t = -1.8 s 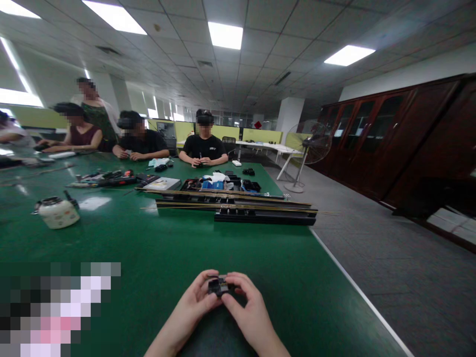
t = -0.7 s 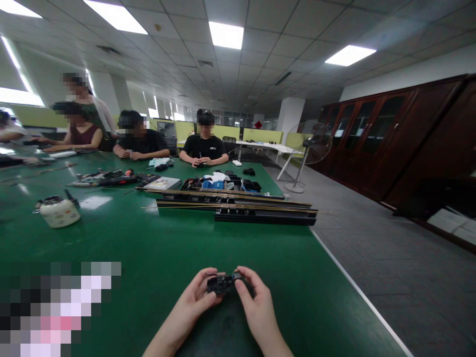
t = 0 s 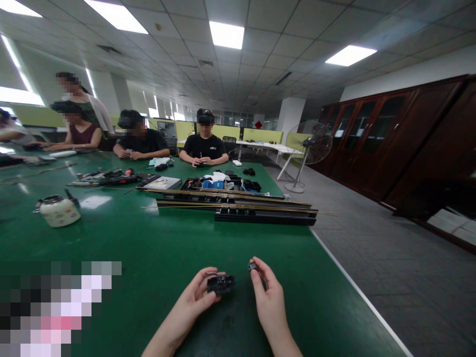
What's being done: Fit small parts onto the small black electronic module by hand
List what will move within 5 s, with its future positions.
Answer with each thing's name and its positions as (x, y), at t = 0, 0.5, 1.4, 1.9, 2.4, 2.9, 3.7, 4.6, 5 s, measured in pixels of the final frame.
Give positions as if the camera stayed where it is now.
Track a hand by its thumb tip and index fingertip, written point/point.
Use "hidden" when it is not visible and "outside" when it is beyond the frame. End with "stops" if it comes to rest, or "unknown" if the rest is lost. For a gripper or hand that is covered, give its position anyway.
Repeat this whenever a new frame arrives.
small silver connector part: (252, 266) (250, 266) (223, 283) (223, 282) stops
right hand: (254, 270)/(252, 259) (251, 272)/(252, 259) (225, 298)/(221, 287) (230, 296)/(225, 276) (231, 292)/(226, 277) (230, 290)/(223, 282) (231, 286)/(230, 274) stops

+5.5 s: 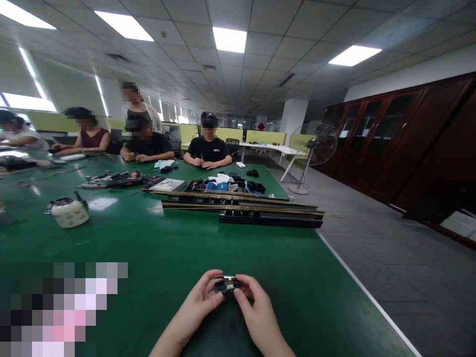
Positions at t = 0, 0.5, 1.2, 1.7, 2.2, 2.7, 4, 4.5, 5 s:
small black electronic module: (228, 285) (224, 297) (214, 304) (213, 304) (213, 303) (213, 302) (211, 305) (213, 303) (214, 303)
small silver connector part: (229, 283) (226, 294) (217, 303) (217, 302) (220, 300) (243, 281) (215, 304) stops
left hand: (223, 293)/(223, 274) (218, 307)/(222, 288) (207, 314)/(212, 296) (208, 314)/(212, 299) (207, 315)/(212, 295) (206, 312)/(211, 292) (204, 316)/(212, 297) (204, 311)/(211, 286) (208, 313)/(211, 297)
right hand: (237, 289)/(234, 279) (235, 298)/(233, 286) (225, 311)/(223, 298) (220, 313)/(218, 300) (224, 306)/(220, 297) (242, 285)/(244, 274) (217, 315)/(212, 306) (224, 311)/(220, 293) (226, 310)/(222, 293)

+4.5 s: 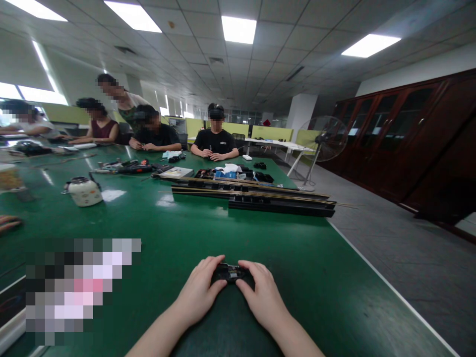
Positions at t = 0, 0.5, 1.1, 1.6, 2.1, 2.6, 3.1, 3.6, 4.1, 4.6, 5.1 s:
small silver connector part: (233, 272) (234, 272) (234, 272) (234, 274) (235, 275) (240, 270) (256, 260) (270, 254) (249, 267) (235, 274) (235, 276)
left hand: (221, 280)/(226, 259) (225, 282)/(227, 268) (227, 282)/(227, 270) (227, 284)/(229, 270) (226, 284)/(229, 267) (226, 282)/(230, 267) (223, 280)/(228, 264) (221, 279)/(227, 263) (223, 281)/(228, 265) stops
right hand: (241, 280)/(237, 265) (243, 279)/(238, 265) (245, 278)/(238, 266) (243, 282)/(237, 267) (240, 284)/(233, 273) (245, 276)/(239, 268) (258, 264)/(255, 253) (270, 257)/(271, 246) (251, 271)/(248, 263) (238, 282)/(233, 272) (240, 290)/(233, 271)

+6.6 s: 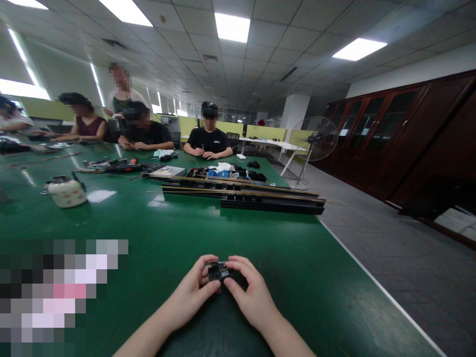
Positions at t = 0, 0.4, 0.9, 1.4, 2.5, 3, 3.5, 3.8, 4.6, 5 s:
small silver connector part: (224, 270) (224, 271) (228, 269) (241, 261) (254, 253) (250, 256) (248, 257) (239, 264) (225, 279) (225, 277)
left hand: (220, 281)/(218, 262) (222, 281)/(219, 264) (221, 283)/(220, 263) (220, 280)/(219, 263) (219, 289)/(220, 268) (220, 290)/(222, 267) (217, 292)/(223, 270) (215, 291)/(222, 269) (216, 287)/(223, 267) (213, 284)/(221, 264)
right hand: (229, 281)/(224, 266) (227, 282)/(223, 269) (231, 275)/(228, 266) (241, 265)/(240, 255) (255, 256)/(254, 245) (250, 259)/(250, 250) (248, 260)/(248, 253) (240, 269)/(240, 261) (225, 291)/(222, 281) (233, 288)/(225, 272)

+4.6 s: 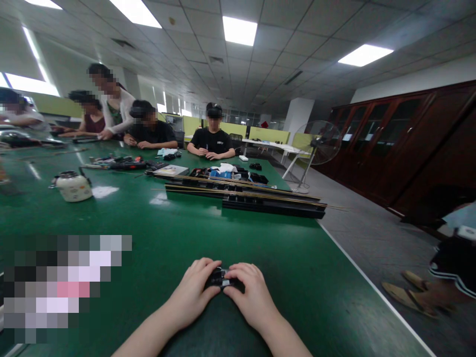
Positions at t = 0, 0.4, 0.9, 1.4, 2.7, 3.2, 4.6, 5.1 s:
small silver connector part: (225, 278) (226, 275) (226, 273) (227, 272) (233, 269) (250, 257) (231, 271) (226, 275)
right hand: (226, 290)/(223, 279) (233, 287)/(226, 271) (235, 282)/(230, 267) (237, 281)/(230, 269) (238, 273)/(234, 264) (251, 260)/(250, 251) (232, 277)/(228, 266) (227, 285)/(222, 275)

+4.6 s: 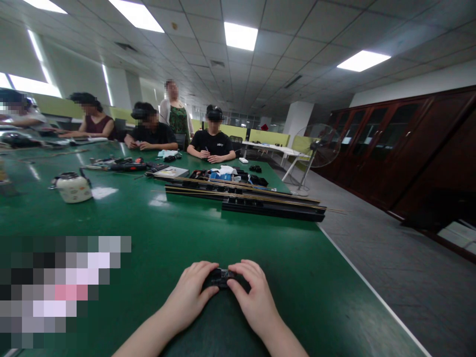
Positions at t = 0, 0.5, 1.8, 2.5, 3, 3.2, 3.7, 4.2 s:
right hand: (231, 281)/(227, 270) (226, 289)/(222, 278) (233, 289)/(227, 274) (232, 289)/(226, 278) stops

